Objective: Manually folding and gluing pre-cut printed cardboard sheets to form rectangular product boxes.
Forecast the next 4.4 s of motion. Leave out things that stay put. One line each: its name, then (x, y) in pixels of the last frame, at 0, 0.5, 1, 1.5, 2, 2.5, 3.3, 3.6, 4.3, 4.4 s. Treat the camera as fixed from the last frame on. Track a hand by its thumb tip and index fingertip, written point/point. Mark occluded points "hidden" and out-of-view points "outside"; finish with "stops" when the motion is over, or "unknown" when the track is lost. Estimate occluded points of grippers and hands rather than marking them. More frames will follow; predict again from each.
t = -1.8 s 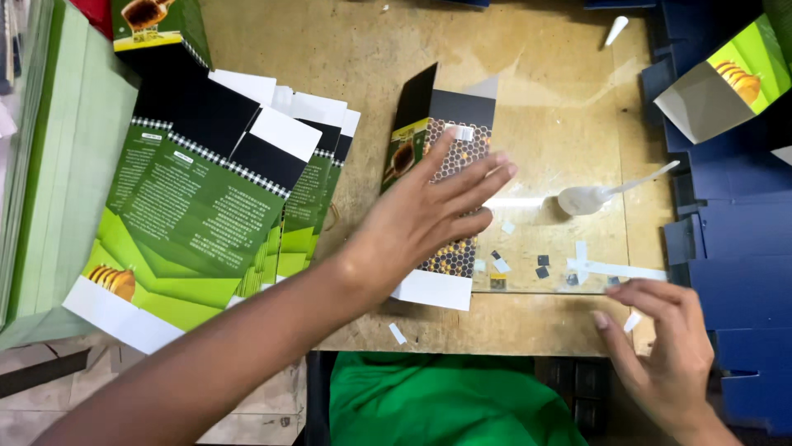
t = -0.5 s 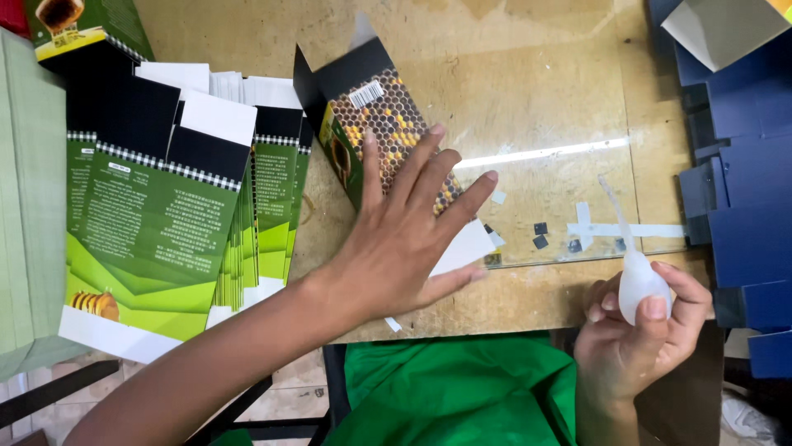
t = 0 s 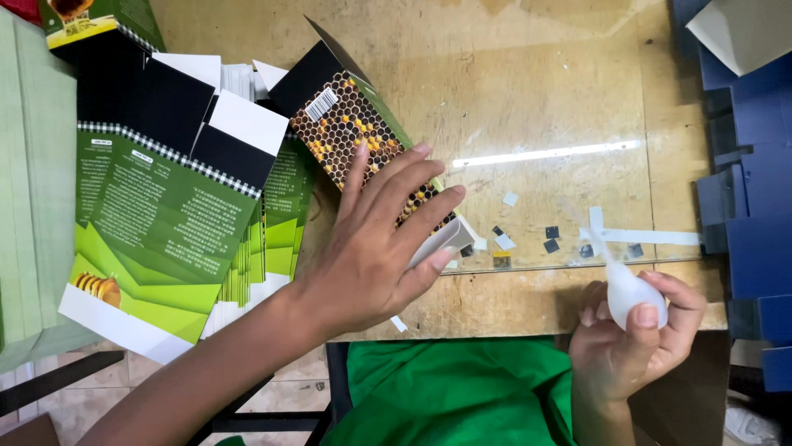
green and black honey box: (365, 146) (357, 159) (349, 154) (351, 154) (346, 151) (355, 155) (380, 166) stops
white plastic glue bottle: (634, 297) (576, 329) (527, 294) (530, 296) (644, 278) (586, 233) (585, 243) stops
left hand: (452, 251)/(462, 194) (423, 217)/(437, 206) (419, 219)/(431, 207) (422, 220)/(434, 205) (415, 218)/(430, 206) (430, 234)/(439, 218) (434, 244)/(448, 231) (429, 241)/(439, 230) (436, 242)/(446, 228) (436, 253)/(449, 238)
right hand: (646, 311)/(651, 289) (570, 320)/(599, 312) (513, 284)/(539, 275) (513, 284)/(539, 278) (658, 300)/(678, 265) (556, 242)/(611, 207) (439, 301)/(428, 283) (435, 291)/(425, 282) (453, 283)/(426, 266) (457, 294)/(421, 274)

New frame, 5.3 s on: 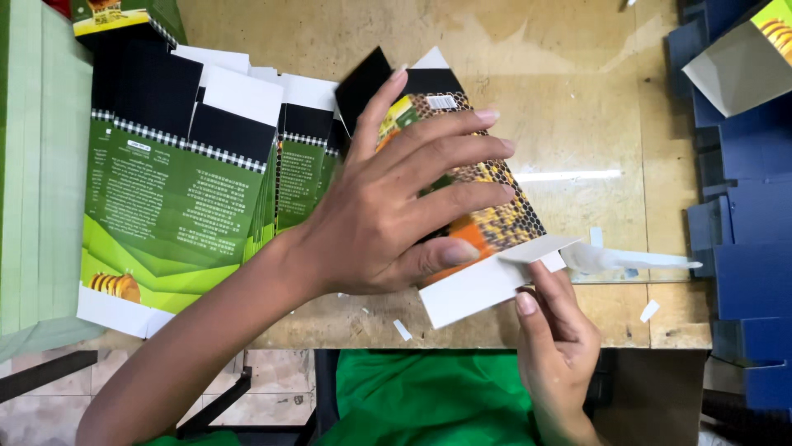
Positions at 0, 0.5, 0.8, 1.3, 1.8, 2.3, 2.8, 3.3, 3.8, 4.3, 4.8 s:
green and black honey box: (452, 186) (420, 149) (414, 156) (395, 168) (397, 168) (398, 163) (397, 163) (401, 175) stops
white plastic glue bottle: (598, 258) (598, 258) (598, 258) (589, 255) (613, 354) (561, 304) (636, 339) (616, 242) stops
left hand: (469, 257)/(507, 199) (486, 230)/(506, 156) (424, 275)/(486, 170) (430, 195)/(465, 181) (426, 237)/(465, 183) (426, 231)/(465, 181) (427, 230)/(466, 182) (410, 253)/(473, 194) (432, 221)/(471, 196) (437, 232)/(472, 193) (431, 239)/(473, 196)
right hand: (525, 301)/(534, 260) (489, 305)/(444, 262) (465, 322)/(449, 259) (556, 250)/(566, 228) (581, 338)/(609, 328) (542, 287)/(569, 280) (635, 324)/(642, 316) (585, 236)/(614, 220) (459, 301)/(454, 287) (460, 305)/(450, 287) (468, 311)/(466, 299)

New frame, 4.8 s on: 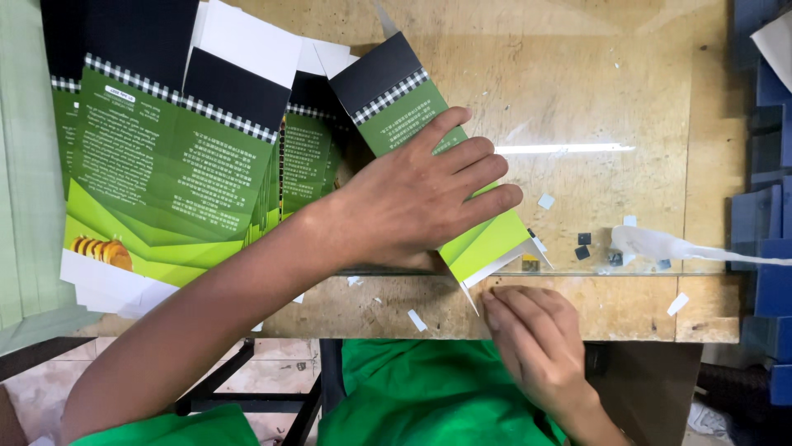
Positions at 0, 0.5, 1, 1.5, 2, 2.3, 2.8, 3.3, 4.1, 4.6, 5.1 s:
green and black honey box: (431, 161) (433, 166) (432, 170) (431, 171) (435, 175) (441, 184) (487, 133) (493, 119) (534, 97) stops
white plastic glue bottle: (651, 244) (651, 244) (651, 244) (651, 244) (651, 244) (651, 244) (651, 244) (672, 258) (661, 305) (662, 297) (689, 306)
left hand: (456, 233)/(509, 189) (464, 232)/(514, 197) (462, 246)/(517, 205) (461, 257)/(520, 206) (461, 223)/(517, 207) (468, 328)/(536, 205) (510, 290)/(564, 182) (563, 274)/(581, 172) (591, 198)/(614, 170) (597, 195)/(619, 168) (591, 198)/(612, 173)
right hand: (491, 311)/(489, 298) (475, 286)/(466, 274) (486, 288)/(462, 251) (497, 293)/(458, 251) (534, 321)/(550, 322) (539, 266)/(534, 263) (606, 327)/(620, 315) (651, 252)/(659, 236) (649, 280)/(674, 288) (644, 272)/(672, 280) (673, 285)/(701, 293)

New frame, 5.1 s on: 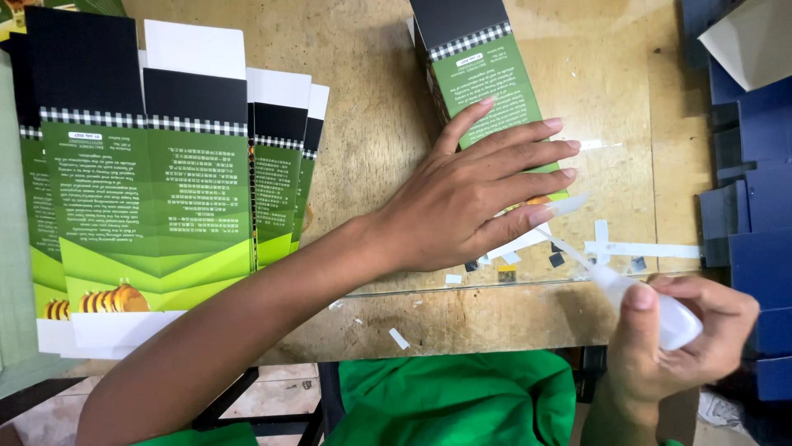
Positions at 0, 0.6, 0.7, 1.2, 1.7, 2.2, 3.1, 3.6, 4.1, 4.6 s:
green and black honey box: (489, 114) (507, 139) (508, 145) (503, 156) (508, 161) (430, 85) (487, 108) (499, 91) (539, 137) (595, 124)
white plastic glue bottle: (652, 312) (689, 262) (701, 268) (670, 216) stops
flat green printed box blank: (148, 180) (148, 180) (148, 180) (184, 131) (177, 137) (160, 156) (294, 139) (303, 154) (354, 191) (346, 182)
left hand: (548, 211)/(571, 185) (561, 294)/(587, 229) (565, 314)/(598, 237) (582, 367)/(597, 250) (576, 366)/(599, 256) (517, 250)/(525, 137) (560, 260)/(564, 188) (584, 236)/(575, 168) (575, 309)/(607, 195) (552, 346)/(638, 236)
right hand: (646, 287)/(676, 293) (654, 251)/(686, 237) (666, 258)/(706, 242) (719, 423)/(754, 419) (569, 356)/(570, 363) (517, 311)/(545, 260) (481, 291)/(508, 234) (466, 270)/(459, 214) (599, 278)/(610, 253) (633, 243)/(622, 212)

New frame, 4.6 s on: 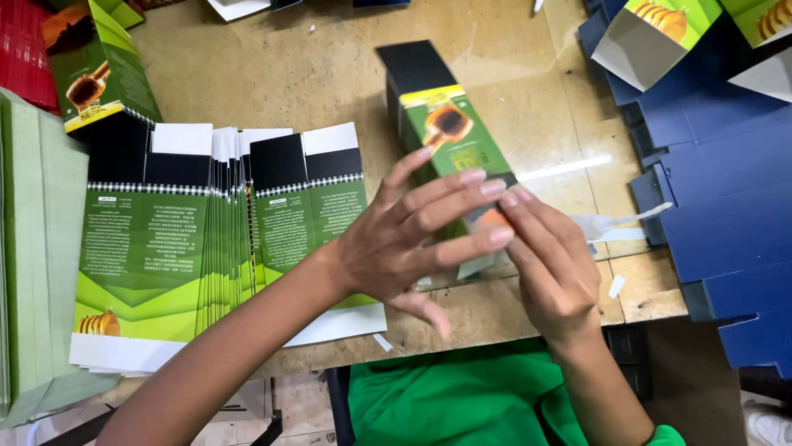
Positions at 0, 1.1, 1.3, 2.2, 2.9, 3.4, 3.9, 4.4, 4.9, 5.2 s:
green and black honey box: (452, 155) (422, 162) (421, 162) (419, 156) (419, 158) (425, 159) (438, 165) (436, 168) (422, 174) (452, 161)
white plastic glue bottle: (594, 225) (594, 225) (589, 226) (585, 315) (656, 342) (589, 232) stops
left hand: (450, 339)/(501, 237) (476, 232)/(477, 213) (477, 231)/(480, 212) (492, 240)/(479, 209) (490, 242)/(478, 210) (490, 253)/(477, 217) (494, 256)/(482, 221) (492, 261)/(480, 222) (479, 264)/(469, 226) (512, 253)/(501, 217)
right hand: (505, 244)/(498, 221) (566, 253)/(661, 214) (555, 222)/(581, 201) (568, 293)/(590, 292) (667, 324)/(678, 328) (559, 231)/(588, 207) (465, 330)/(465, 305) (451, 331)/(464, 290) (441, 340)/(467, 294) (439, 334)/(455, 276)

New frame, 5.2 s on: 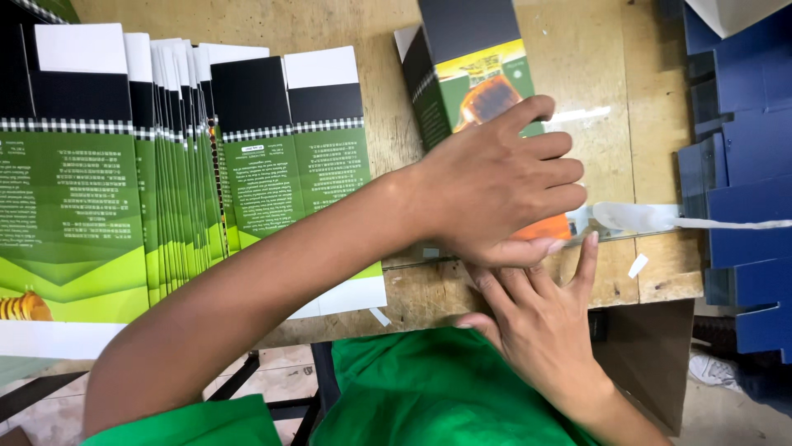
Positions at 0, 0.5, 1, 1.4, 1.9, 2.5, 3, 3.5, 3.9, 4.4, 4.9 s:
green and black honey box: (489, 118) (468, 128) (473, 132) (474, 124) (482, 123) (483, 181) (487, 158) (546, 214) (526, 217) (541, 218) (504, 333)
left hand: (558, 245)/(549, 198) (539, 253)/(527, 210) (546, 257)/(537, 218) (553, 258)/(543, 212) (559, 257)/(547, 210) (518, 233)/(500, 95) (462, 273)/(391, 113) (474, 317)/(458, 240) (469, 334)/(510, 224) (496, 323)/(510, 238) (443, 253)/(444, 264)
right hand: (452, 321)/(472, 255) (444, 285)/(477, 264) (446, 296)/(480, 262) (462, 307)/(473, 247) (444, 337)/(480, 259) (619, 337)/(602, 262) (498, 263)/(575, 145) (541, 273)/(664, 238) (530, 288)/(589, 253) (529, 285)/(534, 229) (558, 377)/(659, 375)

